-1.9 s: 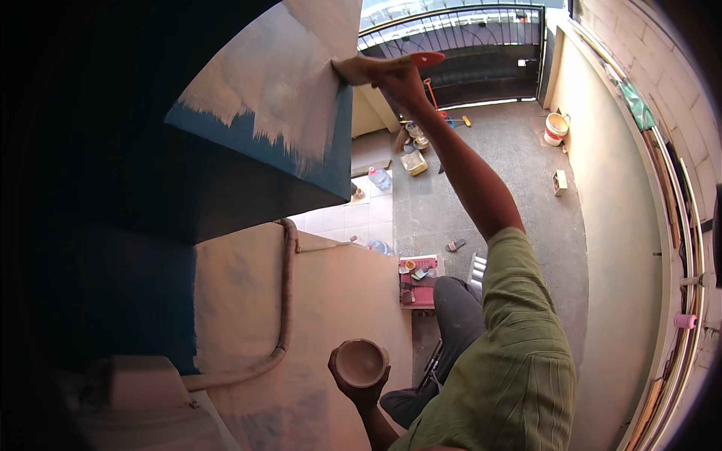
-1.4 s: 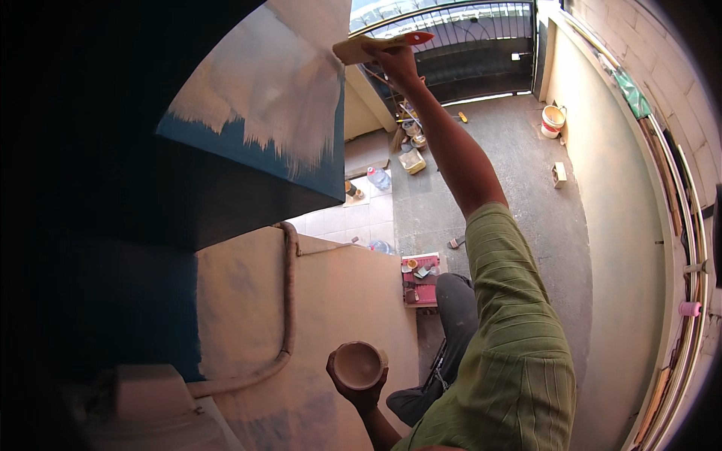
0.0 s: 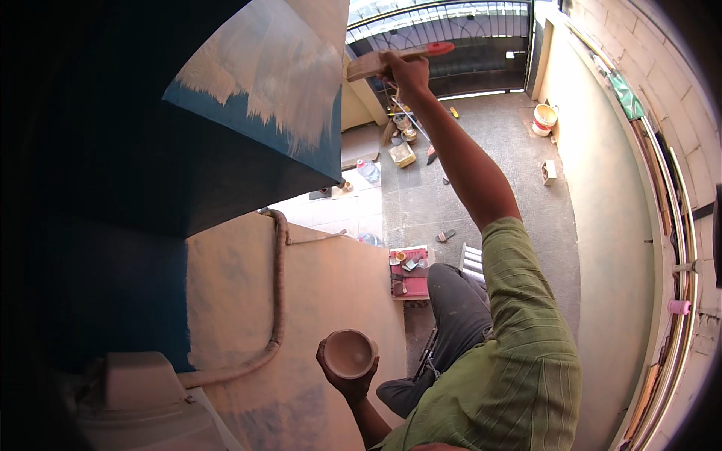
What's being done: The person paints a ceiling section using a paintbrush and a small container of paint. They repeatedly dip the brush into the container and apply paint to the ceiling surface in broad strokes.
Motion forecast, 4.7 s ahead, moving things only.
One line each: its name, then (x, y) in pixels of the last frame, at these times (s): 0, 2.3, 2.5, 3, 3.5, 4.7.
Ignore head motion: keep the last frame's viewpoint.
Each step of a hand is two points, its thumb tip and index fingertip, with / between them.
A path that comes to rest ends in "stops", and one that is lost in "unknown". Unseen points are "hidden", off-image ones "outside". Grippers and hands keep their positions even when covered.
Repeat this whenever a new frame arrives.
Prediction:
wooden paintbrush with red-tipped handle: (395, 59) (302, 10) (360, 56) (345, 43) (325, 28) (376, 89)
small round paint container: (349, 354) (344, 372) (344, 374) (346, 375) (348, 379) (352, 376)
left hand: (380, 356)/(327, 339) (374, 371)/(321, 357) (375, 374)/(322, 360) (378, 376)/(324, 363) stops
right hand: (382, 55)/(384, 60) outside (347, 49)/(349, 51) outside (306, 25)/(311, 29) (347, 89)/(353, 81)

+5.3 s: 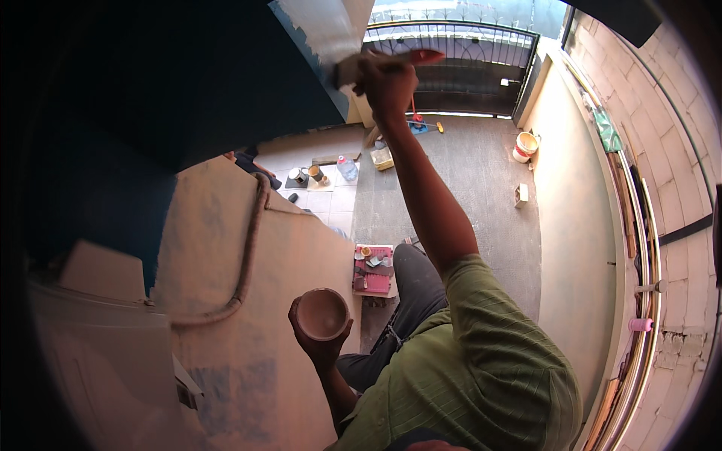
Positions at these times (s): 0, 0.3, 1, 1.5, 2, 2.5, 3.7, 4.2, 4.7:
wooden paintbrush with red-tipped handle: (386, 64) (371, 38) (374, 70) (387, 26) (359, 11) (362, 44) (390, 73) (383, 18) outside
right hand: (361, 53)/(367, 49) (358, 31)/(355, 37) (364, 62)/(364, 61) (380, 17)/(378, 20) outside (350, 35)/(347, 38) (374, 68)/(373, 66) (378, 13)/(369, 12) outside

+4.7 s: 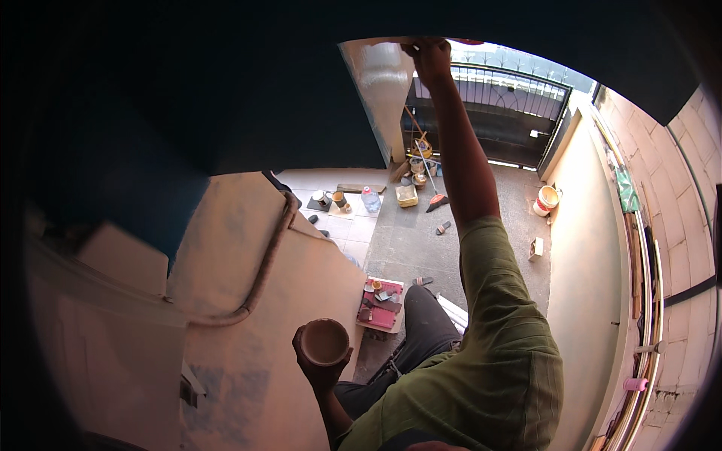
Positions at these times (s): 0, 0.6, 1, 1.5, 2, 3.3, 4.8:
wooden paintbrush with red-tipped handle: (431, 42) (429, 70) (434, 43) (431, 89) (456, 69) (428, 74) (455, 109)
right hand: (418, 28)/(415, 30) (412, 67)/(415, 60) (423, 29)/(423, 30) (413, 90)/(416, 81) (440, 71)/(441, 67) (420, 69)/(421, 65) (447, 112)/(446, 101)

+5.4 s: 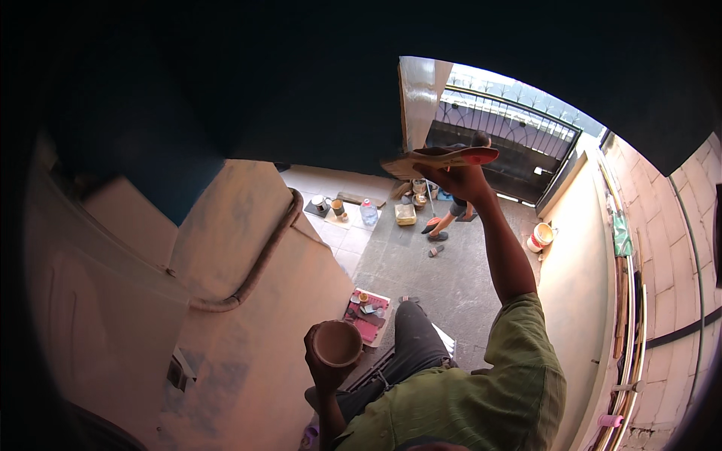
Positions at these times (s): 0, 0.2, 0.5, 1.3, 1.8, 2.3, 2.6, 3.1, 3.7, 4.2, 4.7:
wooden paintbrush with red-tipped handle: (440, 160) (455, 161) (381, 133) (318, 122) (477, 147) (437, 117) (418, 193) (475, 113) (445, 149) (449, 176) (461, 115)
small round paint container: (336, 345) (337, 345) (337, 345) (317, 359) (323, 357) (323, 351) (324, 353) (318, 346) (322, 346) (321, 341) (324, 339)
right hand: (422, 171)/(421, 154) (437, 159)/(444, 148) (353, 124)/(367, 107) (325, 110)/(321, 98) (452, 130)/(464, 120) (425, 98)/(430, 81) (414, 177)/(419, 171) (460, 108)/(465, 104) (435, 149)/(435, 145) (437, 174)/(439, 163) (448, 116)/(449, 114)

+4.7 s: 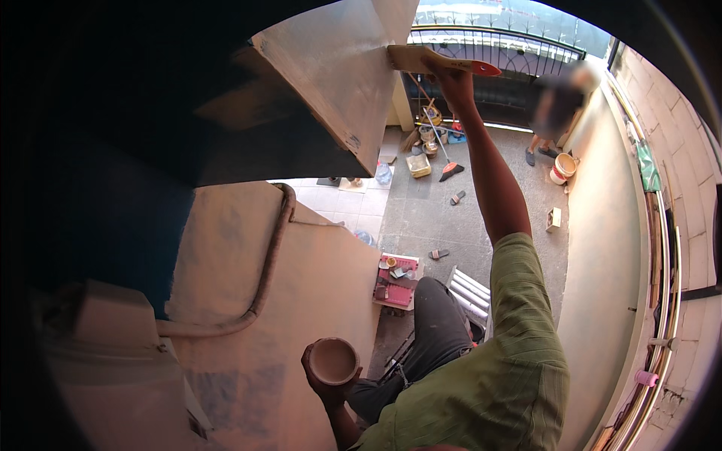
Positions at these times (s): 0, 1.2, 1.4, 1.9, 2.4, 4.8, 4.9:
wooden paintbrush with red-tipped handle: (441, 62) (441, 202) (416, 189) (428, 53) (449, 71) (433, 114) (434, 154)
right hand: (424, 68)/(426, 64) (428, 201)/(424, 185) (393, 195)/(387, 177) (410, 77)/(411, 51) (436, 72)/(438, 65) (413, 118)/(416, 102) (418, 158)/(415, 138)

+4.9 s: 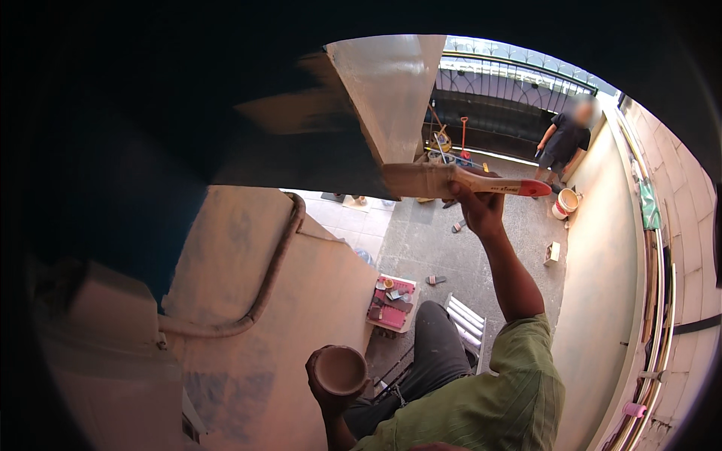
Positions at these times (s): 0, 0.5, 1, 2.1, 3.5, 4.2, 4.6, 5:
wooden paintbrush with red-tipped handle: (465, 183) (469, 66) (463, 68) (448, 220) (490, 144) (473, 135) (482, 52) (465, 114)
right hand: (450, 185)/(447, 165) (451, 64)/(454, 61) (452, 64)/(451, 62) (444, 208)/(440, 209) (479, 142)/(482, 130) (457, 127)/(455, 119) (465, 42)/(466, 41) (452, 114)/(446, 101)

